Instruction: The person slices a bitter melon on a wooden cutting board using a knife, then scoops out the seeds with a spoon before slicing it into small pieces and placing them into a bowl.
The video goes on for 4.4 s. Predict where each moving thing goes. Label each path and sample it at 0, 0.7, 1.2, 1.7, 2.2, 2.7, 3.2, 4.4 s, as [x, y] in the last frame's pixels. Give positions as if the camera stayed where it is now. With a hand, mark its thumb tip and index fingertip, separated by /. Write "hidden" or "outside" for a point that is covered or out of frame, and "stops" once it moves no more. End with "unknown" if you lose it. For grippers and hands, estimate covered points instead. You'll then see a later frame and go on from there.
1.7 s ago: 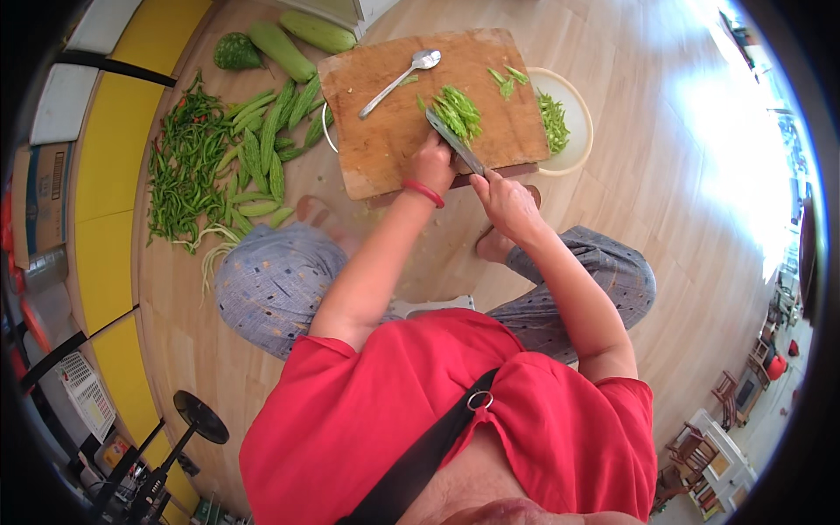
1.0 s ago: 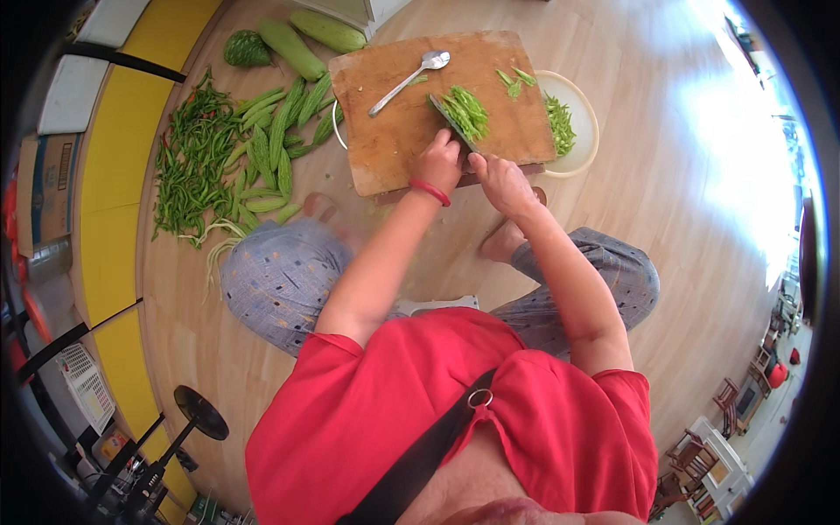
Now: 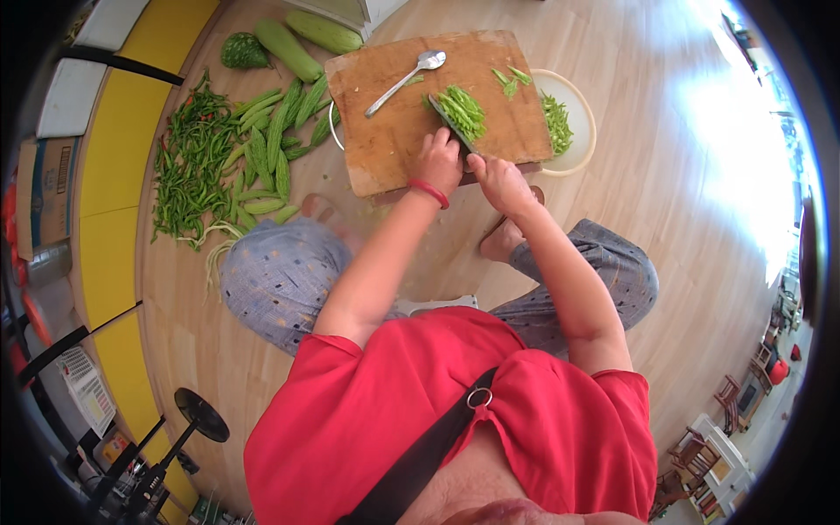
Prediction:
steel cleaver with black handle: [453, 126] [453, 141] [448, 134] [451, 143] [453, 149] [451, 148] [451, 153] [449, 157]
right hand: [472, 161]/[484, 174] [478, 179]/[490, 185] [471, 171]/[487, 182] [471, 179]/[486, 190] [475, 185]/[489, 196] [473, 185]/[488, 195] [474, 190]/[487, 195] [470, 194]/[481, 197]

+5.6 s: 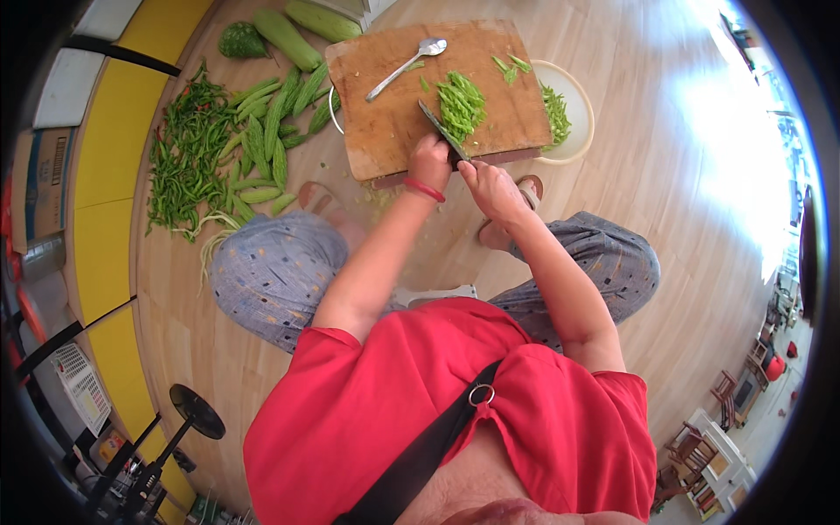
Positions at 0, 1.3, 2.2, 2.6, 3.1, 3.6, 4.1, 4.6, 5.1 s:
steel cleaver with black handle: [445, 134] [439, 119] [442, 127] [457, 114] [431, 117] [500, 78] [576, 113] [495, 117] [524, 97]
sliced bitter melon: [461, 106] [462, 102] [462, 104] [468, 106] [462, 102] [527, 79] [554, 117] stops
left hand: [447, 149]/[449, 146] [446, 145]/[444, 146] [443, 146]/[443, 143] [407, 109]/[403, 97] [391, 147]/[394, 138] [414, 190]/[414, 176] [401, 192]/[397, 179] [392, 201]/[391, 186] [381, 201]/[378, 197]
right hand: [464, 164]/[475, 174] [463, 150]/[469, 155] [458, 161]/[470, 167] [477, 146]/[481, 166] [440, 157]/[466, 140] [503, 110]/[521, 120] [589, 114]/[574, 125] [503, 154]/[520, 153] [524, 127]/[539, 126]

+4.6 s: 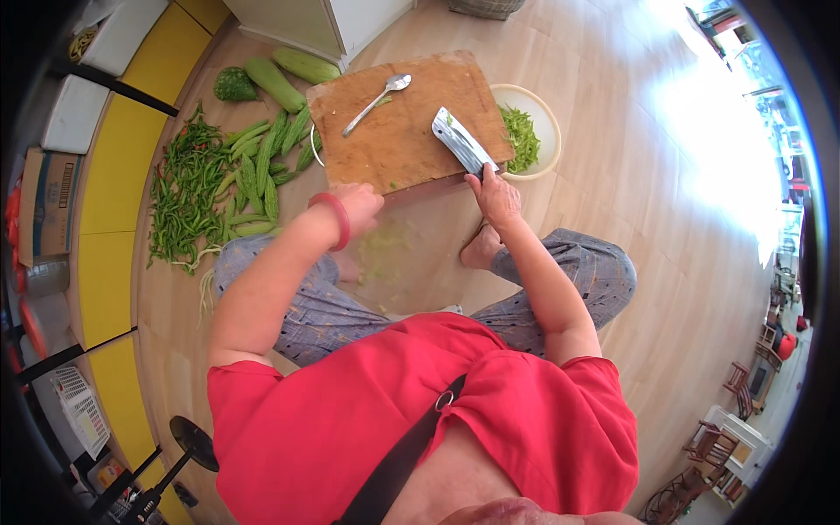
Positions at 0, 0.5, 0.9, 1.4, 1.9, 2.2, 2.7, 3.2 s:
steel cleaver with black handle: [462, 142] [489, 121] [485, 112] [500, 110] stops
small slender bitter melon: hidden hidden hidden [269, 278] [269, 278] [269, 278] [289, 282] [300, 275]
left hand: [369, 225]/[368, 211] [359, 225]/[357, 222] [184, 196]/[189, 178] [291, 271]/[290, 270] [251, 252]/[239, 268] [258, 259]/[249, 269] [261, 270]/[255, 278] [247, 251]/[249, 265]
right hand: [472, 175]/[489, 173] [491, 148]/[506, 147] [489, 144]/[503, 134] [504, 144]/[520, 131] [503, 143]/[518, 129] [507, 144]/[524, 131] stops

